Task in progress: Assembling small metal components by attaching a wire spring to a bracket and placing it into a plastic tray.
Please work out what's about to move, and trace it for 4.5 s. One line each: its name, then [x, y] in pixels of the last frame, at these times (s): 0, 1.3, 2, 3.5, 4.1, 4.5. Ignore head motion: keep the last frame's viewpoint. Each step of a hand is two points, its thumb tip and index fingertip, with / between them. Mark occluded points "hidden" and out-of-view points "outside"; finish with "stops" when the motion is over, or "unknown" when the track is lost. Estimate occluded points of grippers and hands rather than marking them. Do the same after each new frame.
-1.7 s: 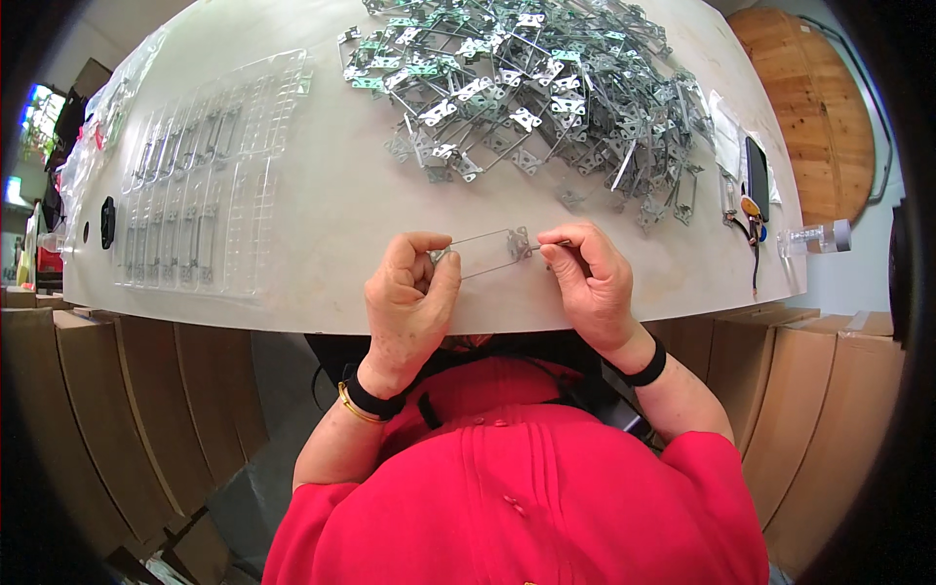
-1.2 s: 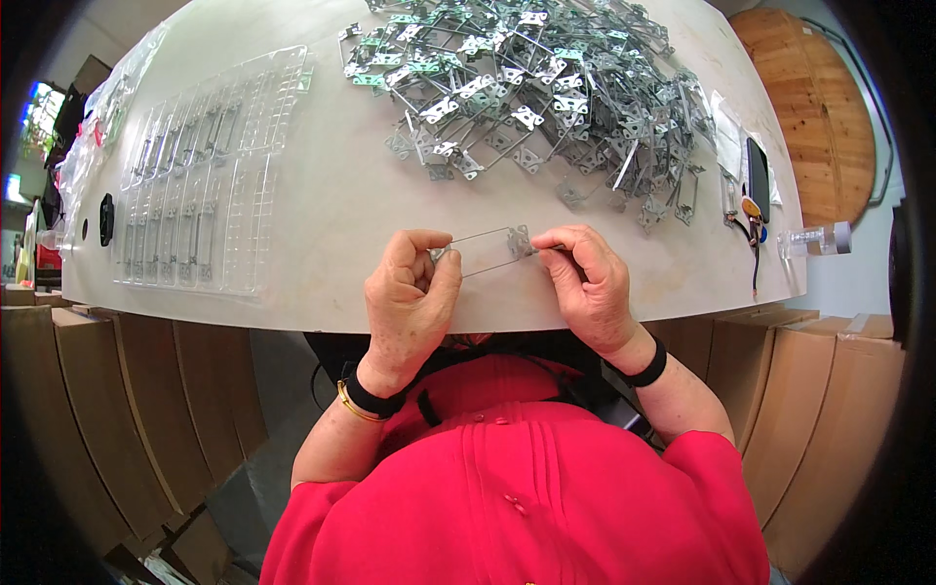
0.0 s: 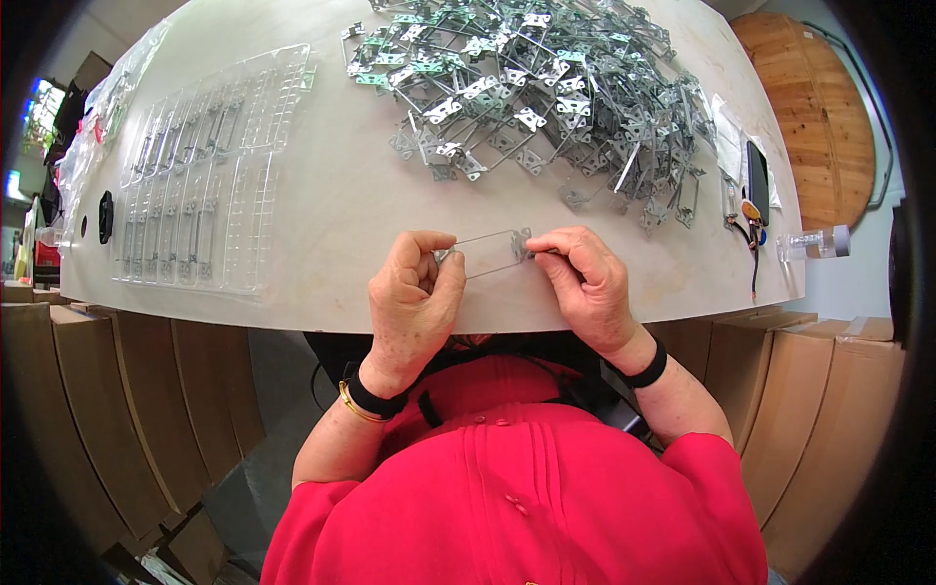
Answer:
metal bracket with wire frame: [483, 254] [488, 256] [497, 264] [505, 268] [515, 276] [517, 276]
thin metal pin tool: [543, 252] [552, 242] [537, 274] [568, 235] [564, 237] [560, 237]
left hand: [452, 260]/[447, 244] [452, 256]/[448, 236] [482, 236]/[460, 218] [500, 288]/[503, 231] [506, 298]/[520, 248] [507, 297]/[521, 249]
right hand: [538, 255]/[541, 247] [543, 253]/[552, 246] [520, 284]/[523, 274] [566, 239]/[565, 229] [562, 241]/[562, 229] [557, 242]/[557, 226]

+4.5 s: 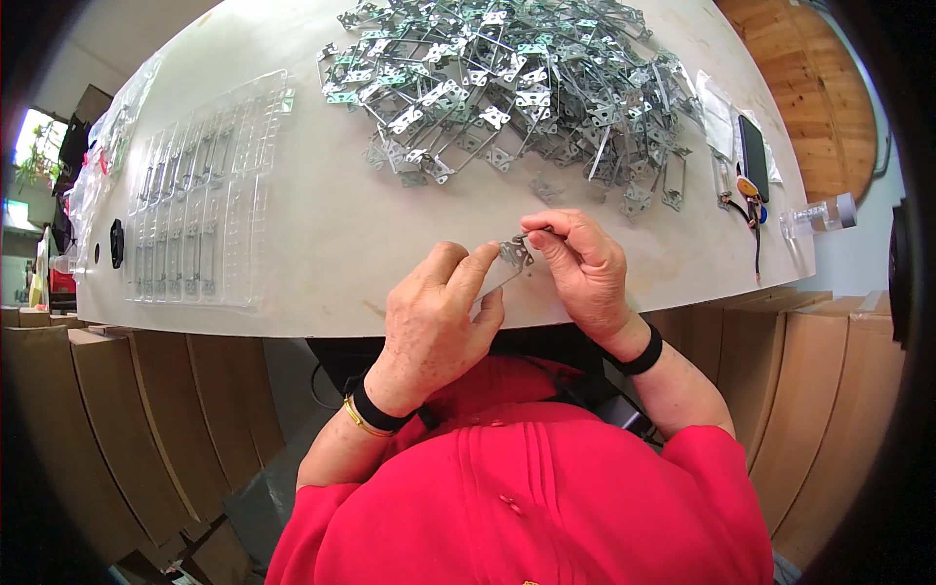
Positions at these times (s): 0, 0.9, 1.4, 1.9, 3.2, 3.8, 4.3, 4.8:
left hand: [487, 294]/[495, 247] [485, 295]/[495, 247] [486, 296]/[496, 247] [486, 296]/[496, 247] [476, 287]/[474, 239] unknown

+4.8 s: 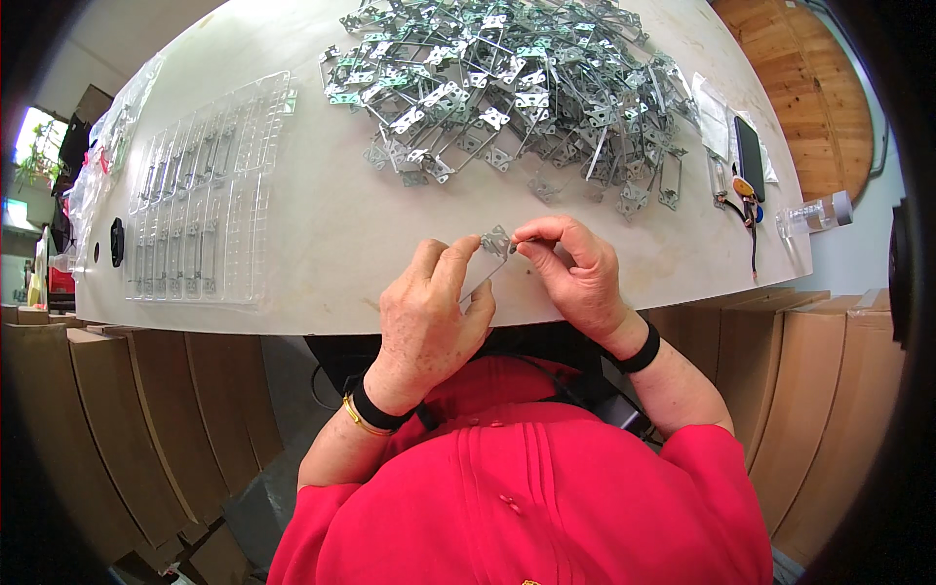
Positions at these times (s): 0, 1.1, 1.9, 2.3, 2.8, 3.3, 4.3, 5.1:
metal bracket with wire frame: hidden [476, 262] [451, 247] [445, 255] [455, 244] [441, 239] [284, 233] [221, 246]
thin metal pin tool: [528, 240] [532, 238] [529, 238] [527, 239] [538, 237] [541, 235] stops
right hand: [521, 249]/[526, 233] [532, 232]/[538, 226] [528, 234]/[537, 229] [529, 233]/[537, 228] [536, 233]/[543, 228] [542, 229]/[549, 226] stops

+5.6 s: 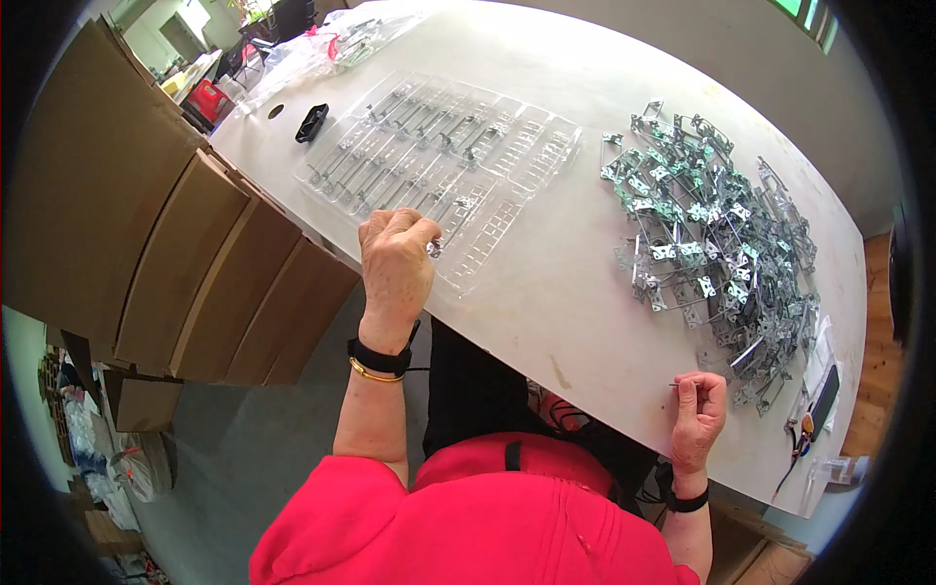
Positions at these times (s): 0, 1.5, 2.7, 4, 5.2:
left hand: [428, 233]/[435, 232] [512, 269]/[521, 264] [669, 256]/[668, 243] [666, 255]/[664, 247] [590, 191]/[574, 174]

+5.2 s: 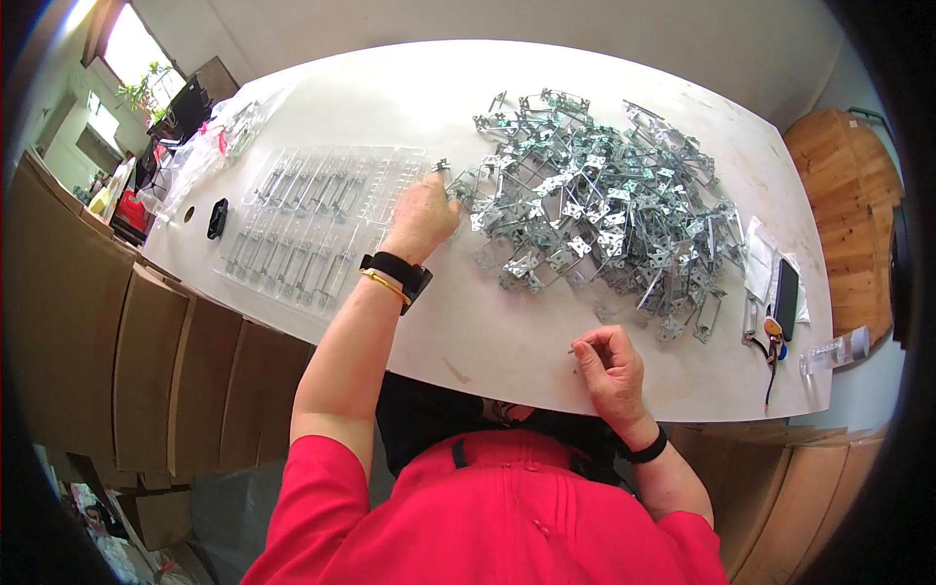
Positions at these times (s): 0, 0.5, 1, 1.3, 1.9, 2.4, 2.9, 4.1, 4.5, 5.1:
metal bracket with wire frame: hidden hidden hidden hidden hidden hidden hidden hidden [520, 218] [512, 328]
metal bracket with wire frame: [462, 189] [459, 189] [512, 186] hidden hidden hidden hidden hidden hidden hidden
metal bracket with wire frame: [443, 184] [443, 184] [443, 184] [443, 184] [453, 190] [448, 187] [508, 190] hidden hidden hidden
left hand: [449, 201]/[434, 191] [437, 195]/[443, 190] [510, 192]/[516, 183] [434, 183]/[426, 181] [439, 207]/[440, 200] [437, 197]/[438, 195] [504, 197]/[508, 192] [527, 240]/[506, 218] [530, 237]/[516, 210] [492, 345]/[500, 314]

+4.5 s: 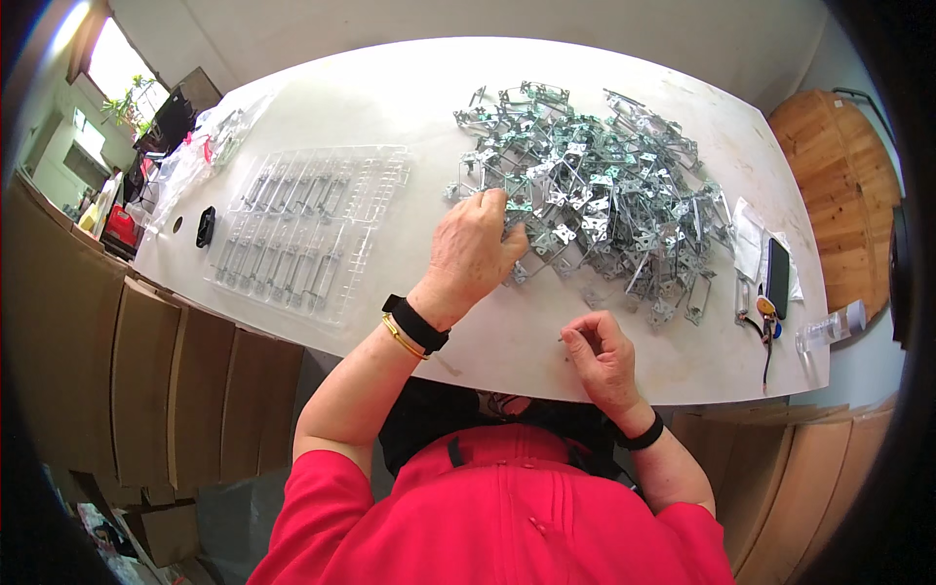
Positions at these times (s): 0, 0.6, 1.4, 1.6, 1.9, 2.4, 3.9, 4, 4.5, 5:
metal bracket with wire frame: [505, 209] [502, 319] [500, 323] [502, 323] [504, 323] [511, 341] [516, 337] [519, 336] [522, 341] [525, 341]
left hand: [516, 228]/[500, 201] [483, 337]/[489, 305] [461, 337]/[459, 326] [475, 340]/[472, 315] [475, 341]/[480, 311] [492, 370]/[499, 337] [497, 328]/[495, 313] [499, 327]/[494, 309] [505, 356]/[499, 318] [505, 358]/[504, 321]

